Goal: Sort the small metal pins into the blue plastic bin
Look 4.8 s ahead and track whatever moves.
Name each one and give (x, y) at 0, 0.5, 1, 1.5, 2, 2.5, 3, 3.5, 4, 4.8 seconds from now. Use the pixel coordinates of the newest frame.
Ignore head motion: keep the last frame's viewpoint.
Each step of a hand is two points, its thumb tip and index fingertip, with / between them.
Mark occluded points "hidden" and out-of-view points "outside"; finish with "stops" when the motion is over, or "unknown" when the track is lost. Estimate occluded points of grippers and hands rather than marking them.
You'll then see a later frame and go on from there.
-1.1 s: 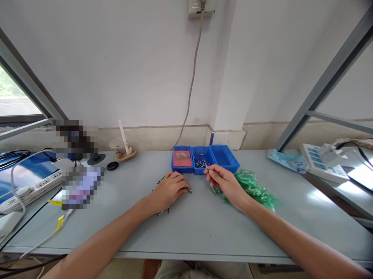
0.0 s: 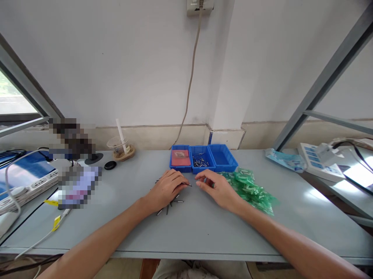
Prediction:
small metal pin: (189, 184) (192, 187) (195, 180) (203, 175) (205, 174) (205, 173) (205, 173) (206, 169) hidden hidden
left hand: (186, 185)/(188, 186) (188, 188)/(190, 188) (185, 182)/(189, 181) (182, 177)/(184, 177) (181, 177)/(185, 178) (183, 180)/(185, 181) (183, 181)/(185, 184) (184, 181)/(184, 184) (184, 181)/(186, 183) (186, 189)/(193, 185)
right hand: (197, 182)/(196, 181) (195, 189)/(194, 191) (202, 180)/(204, 187) (203, 174)/(206, 177) (206, 169)/(206, 178) (205, 172)/(208, 177) (204, 173)/(207, 176) (206, 169)/(206, 179) (207, 167)/(202, 165) (194, 188)/(194, 190)

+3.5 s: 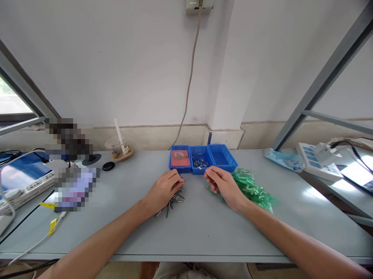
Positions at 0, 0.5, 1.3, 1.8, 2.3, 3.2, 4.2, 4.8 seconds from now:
small metal pin: hidden hidden (192, 187) (198, 179) (206, 177) (200, 174) (204, 162) hidden
left hand: (183, 182)/(184, 184) (183, 182)/(186, 184) (186, 190)/(193, 186) (182, 183)/(187, 183) (180, 177)/(182, 176) (178, 177)/(178, 179) (178, 177)/(178, 180) (187, 186)/(191, 186)
right hand: (206, 169)/(206, 179) (207, 167)/(202, 166) (194, 189)/(194, 191) (200, 179)/(203, 183) (206, 169)/(210, 174) (204, 173)/(204, 178) (212, 163)/(208, 167) (191, 198)/(191, 203)

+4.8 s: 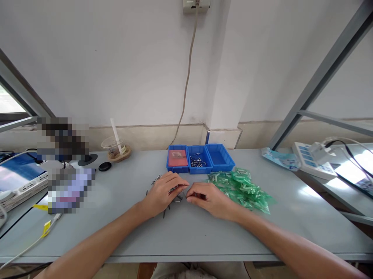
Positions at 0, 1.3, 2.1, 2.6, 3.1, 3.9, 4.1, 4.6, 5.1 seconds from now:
small metal pin: (185, 195) (203, 168) (195, 174) (203, 164) hidden hidden hidden hidden hidden
left hand: (184, 186)/(188, 186) (183, 192)/(182, 183) (181, 187)/(180, 184) (182, 187)/(180, 184) (189, 213)/(187, 184) (182, 187)/(180, 188) (182, 187)/(181, 188) (182, 187)/(183, 189) (184, 194)/(184, 191)
right hand: (188, 198)/(188, 202) (204, 166)/(205, 177) (199, 175)/(203, 177) (208, 164)/(205, 170) (205, 168)/(203, 169) (193, 194)/(189, 195) (193, 194)/(188, 195) (192, 195)/(187, 194) (194, 191)/(190, 191)

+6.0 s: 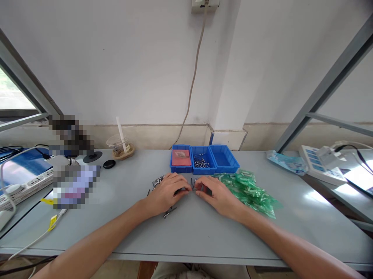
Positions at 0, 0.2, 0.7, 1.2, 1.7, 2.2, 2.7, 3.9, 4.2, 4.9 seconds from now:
small metal pin: hidden hidden (192, 188) (199, 175) (201, 172) (202, 171) (206, 165) hidden hidden hidden
left hand: (188, 191)/(191, 193) (189, 193)/(192, 194) (187, 190)/(190, 185) (184, 188)/(184, 183) stops
right hand: (198, 191)/(196, 190) (196, 193)/(196, 194) (199, 190)/(200, 193) (205, 173)/(206, 185) (204, 175)/(208, 180) (207, 171)/(207, 180) (211, 167)/(211, 177) (216, 163)/(210, 165) (203, 180)/(198, 183) (198, 196)/(197, 196)

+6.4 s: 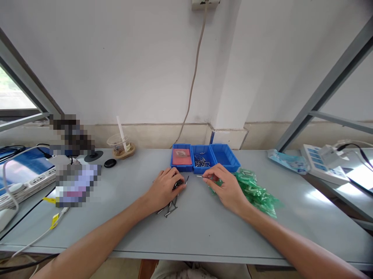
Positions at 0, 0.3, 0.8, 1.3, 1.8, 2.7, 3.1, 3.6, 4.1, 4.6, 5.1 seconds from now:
pile of small metal pins: (173, 193) (173, 193) (172, 192) (181, 196) (184, 197) (182, 195) stops
small metal pin: (200, 177) (200, 173) (203, 170) (205, 168) (205, 166) (208, 163) (210, 165) (205, 172) (206, 168) (210, 166) hidden
left hand: (185, 184)/(184, 183) (189, 207)/(190, 182) (179, 207)/(179, 178) (189, 211)/(191, 181) (194, 213)/(199, 181) (191, 204)/(192, 186) (190, 204)/(190, 185) (190, 204)/(189, 185) (191, 204)/(190, 187) (191, 204)/(190, 186) (191, 201)/(189, 181)
right hand: (206, 177)/(205, 178) (207, 175)/(203, 176) (210, 172)/(207, 173) (210, 171)/(206, 172) (210, 169)/(208, 171) (213, 167)/(209, 170) (211, 168)/(213, 169) (207, 173)/(207, 173) (209, 171)/(208, 171) (212, 165)/(213, 175) (198, 197)/(191, 197)

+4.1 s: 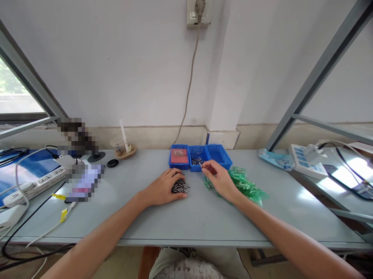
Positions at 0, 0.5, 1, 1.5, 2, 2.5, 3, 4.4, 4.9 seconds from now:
small metal pin: hidden hidden hidden hidden (192, 183) (203, 167) (208, 164) stops
left hand: (187, 197)/(186, 182) (187, 197)/(187, 182) (187, 195)/(186, 178) (185, 188)/(183, 183) stops
right hand: (203, 168)/(202, 168) (205, 163)/(207, 171) (194, 191)/(188, 191) (193, 192)/(190, 192) (196, 183)/(194, 184) (204, 166)/(203, 172) (204, 165)/(206, 169) (208, 163)/(204, 162) (207, 163)/(207, 165)

